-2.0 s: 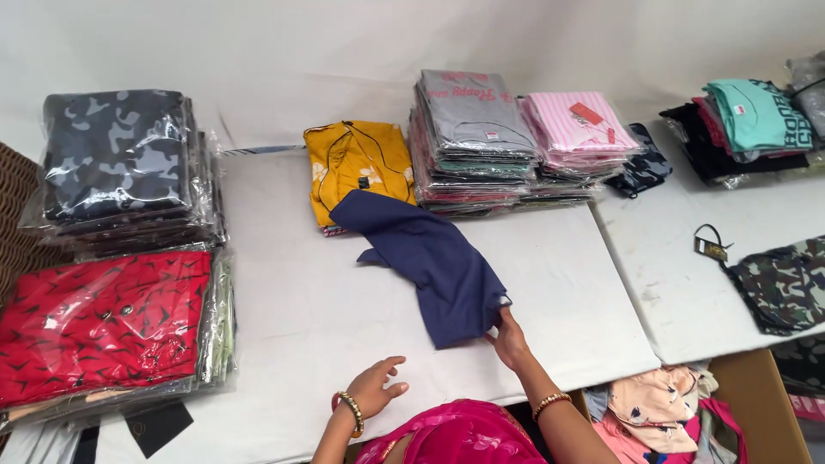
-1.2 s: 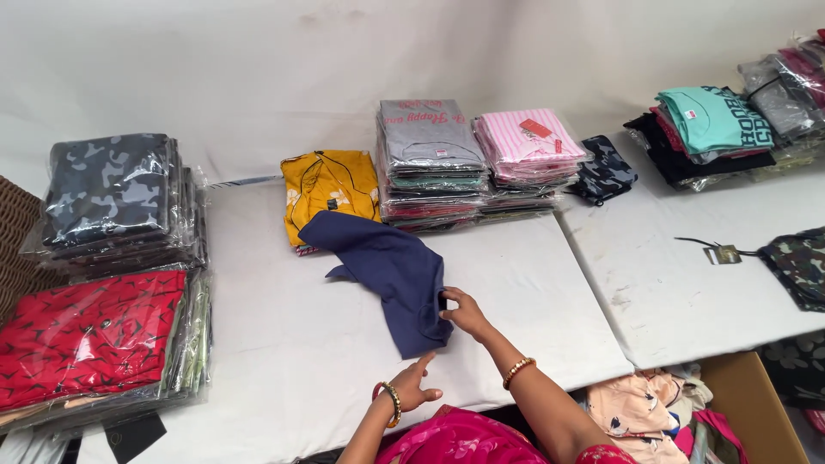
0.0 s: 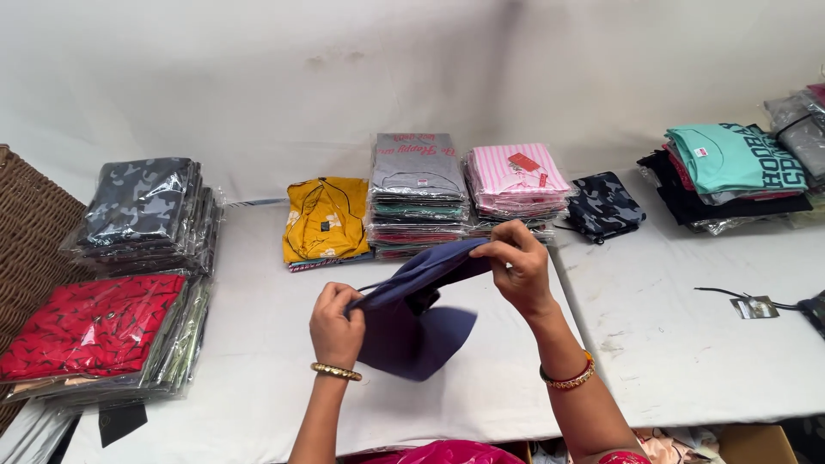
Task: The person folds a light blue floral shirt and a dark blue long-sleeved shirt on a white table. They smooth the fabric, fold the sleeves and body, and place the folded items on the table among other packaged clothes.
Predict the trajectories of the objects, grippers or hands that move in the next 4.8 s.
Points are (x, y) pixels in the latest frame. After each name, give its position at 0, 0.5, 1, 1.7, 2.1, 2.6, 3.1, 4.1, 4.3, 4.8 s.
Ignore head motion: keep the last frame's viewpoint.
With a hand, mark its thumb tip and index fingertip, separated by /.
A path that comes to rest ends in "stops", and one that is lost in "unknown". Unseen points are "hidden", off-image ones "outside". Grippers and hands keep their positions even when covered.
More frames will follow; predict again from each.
navy blue top: (406, 309) (440, 285) (419, 246) (404, 206) (406, 224) (387, 311) (393, 316) (392, 328) (391, 330) (399, 328)
left hand: (352, 306)/(357, 296) (328, 300)/(326, 293) (289, 201)/(291, 202) (242, 129)/(246, 139) (241, 154)/(239, 157) (227, 323)/(203, 312) (355, 374)/(320, 364) (301, 403)/(306, 409) (264, 431)/(268, 430) (371, 400)/(338, 386)
right hand: (491, 254)/(475, 248) (594, 192)/(591, 181) (583, 182)/(582, 185) (579, 186)/(576, 181) (569, 197)/(578, 192) (452, 402)/(447, 372) (510, 347)/(503, 306) (536, 327)/(541, 320) (553, 339)/(557, 330) (491, 367)/(497, 334)

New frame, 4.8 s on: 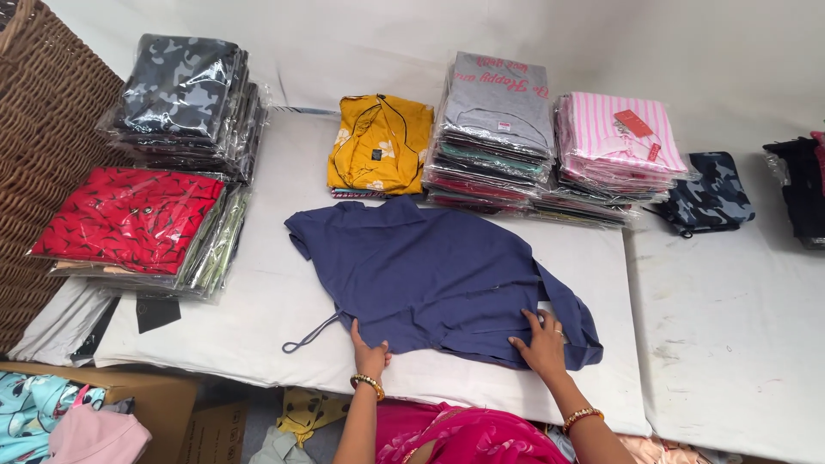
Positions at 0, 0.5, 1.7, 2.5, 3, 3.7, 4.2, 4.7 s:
navy blue top: (425, 277) (419, 279) (403, 279) (434, 267) (420, 290) (423, 293) (409, 301) (396, 287)
left hand: (384, 342)/(353, 319) (348, 351)/(354, 340) (331, 346)/(336, 334) (331, 300)/(330, 294) (345, 363)/(341, 352) (336, 346)/(334, 344) (294, 271)/(295, 265) (314, 215)/(313, 209)
right hand: (513, 339)/(528, 308) (546, 381)/(526, 339) (517, 352)/(501, 324) (565, 269)/(564, 273) (545, 363)/(539, 346) (544, 338)/(543, 338) (490, 268)/(487, 260) (463, 231)/(445, 212)

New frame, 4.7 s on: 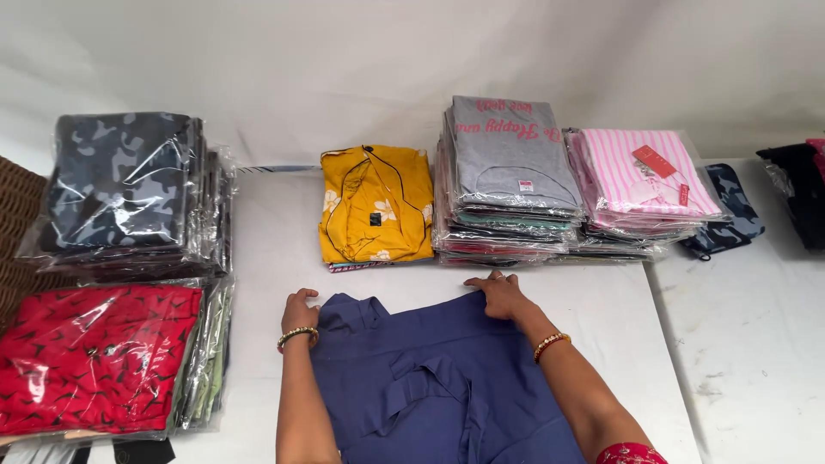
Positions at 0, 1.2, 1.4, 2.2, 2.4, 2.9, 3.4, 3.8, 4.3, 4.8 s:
navy blue top: (432, 380) (464, 354) (470, 359) (463, 360) (460, 365) (466, 357) (459, 359) (467, 366) (462, 348) (466, 355)
left hand: (317, 305)/(315, 297) (341, 400)/(325, 394) (371, 402)/(356, 393) (293, 437)/(267, 414) (362, 418)/(350, 379) (438, 405)/(443, 370) (347, 436)/(352, 409) (283, 442)/(283, 434) outside/(390, 438) (382, 442)/(380, 432)
right hand: (494, 304)/(468, 281) (537, 406)/(534, 379) (531, 441)/(523, 403) (543, 450)/(530, 415) (528, 440)/(518, 410) (461, 335)/(463, 320) (483, 408)/(477, 366) (495, 410)/(485, 376) (564, 436)/(564, 405) (571, 420)/(571, 409)

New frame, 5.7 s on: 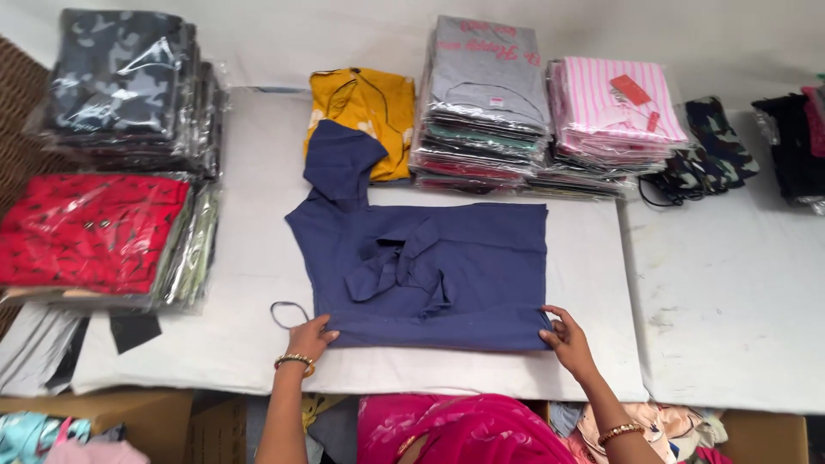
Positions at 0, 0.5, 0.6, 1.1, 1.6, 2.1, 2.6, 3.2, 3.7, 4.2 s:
left hand: (337, 335)/(328, 319) (348, 328)/(336, 312) (344, 318)/(334, 309) (339, 327)/(330, 326) (336, 329)/(328, 308) (420, 352)/(415, 320) (417, 344)/(419, 315) (383, 352)/(382, 321) (426, 336)/(429, 317) (422, 329)/(421, 321)
right hand: (540, 334)/(542, 307) (528, 336)/(540, 300) (533, 334)/(537, 306) (533, 353)/(533, 332) (535, 351)/(533, 332) (495, 342)/(499, 312) (430, 290)/(429, 264) (444, 232)/(431, 215) (525, 266)/(522, 251) (572, 240)/(574, 234)

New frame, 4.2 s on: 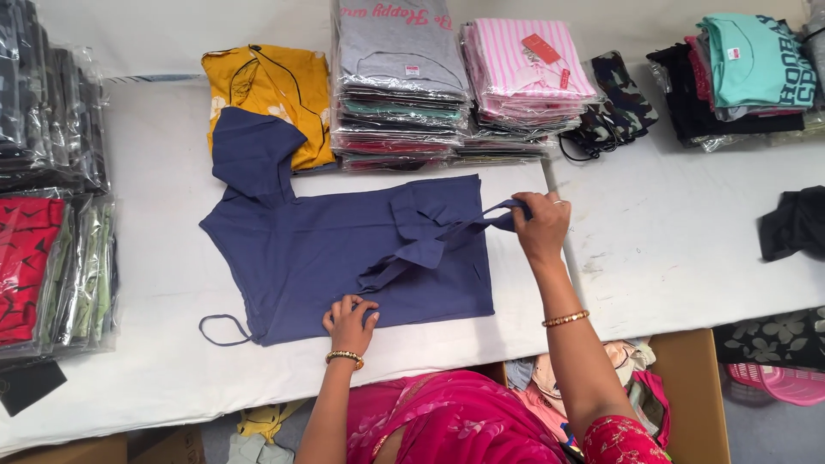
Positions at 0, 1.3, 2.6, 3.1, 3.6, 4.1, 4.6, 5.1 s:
left hand: (377, 317)/(375, 309) (387, 313)/(354, 276) (465, 285)/(428, 237) (362, 305)/(343, 262) (286, 335)/(264, 319) (289, 330)/(279, 310) (309, 318)/(288, 290) (249, 183)/(218, 160)
right hand: (512, 205)/(513, 199) (471, 283)/(465, 233) (472, 272)/(452, 243) (456, 294)/(441, 258) (482, 304)/(487, 284) (490, 309)/(494, 284) (447, 286)/(455, 259) (461, 203)/(453, 171)

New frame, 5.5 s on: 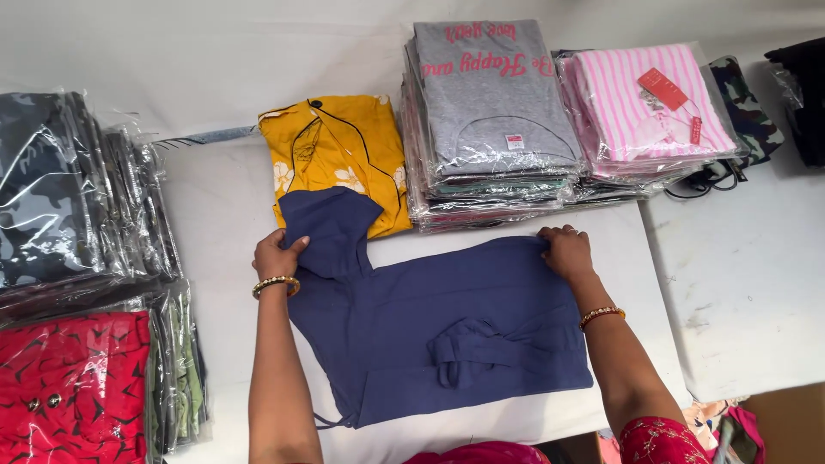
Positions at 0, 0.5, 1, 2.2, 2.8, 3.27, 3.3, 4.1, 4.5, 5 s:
navy blue top: (441, 329) (441, 350) (441, 349) (439, 353) (445, 352) (446, 360) (448, 361) (447, 364) (442, 358) (432, 365)
left hand: (309, 242)/(295, 237) (295, 356)/(288, 346) (283, 402)/(303, 391) (305, 327)/(281, 301) (332, 322)/(314, 309) (336, 335)/(337, 330) (336, 341)/(336, 336) (395, 413)/(384, 385) (422, 425)/(410, 383) (465, 402)/(474, 356)
right hand: (544, 258)/(540, 235) (574, 295)/(565, 286) (580, 323)/(568, 313) (566, 279)/(573, 267) (561, 274)/(573, 258) (487, 333)/(486, 313) (485, 338)/(484, 317) (477, 375)/(472, 355) (581, 337)/(591, 321) (535, 373)/(525, 334)

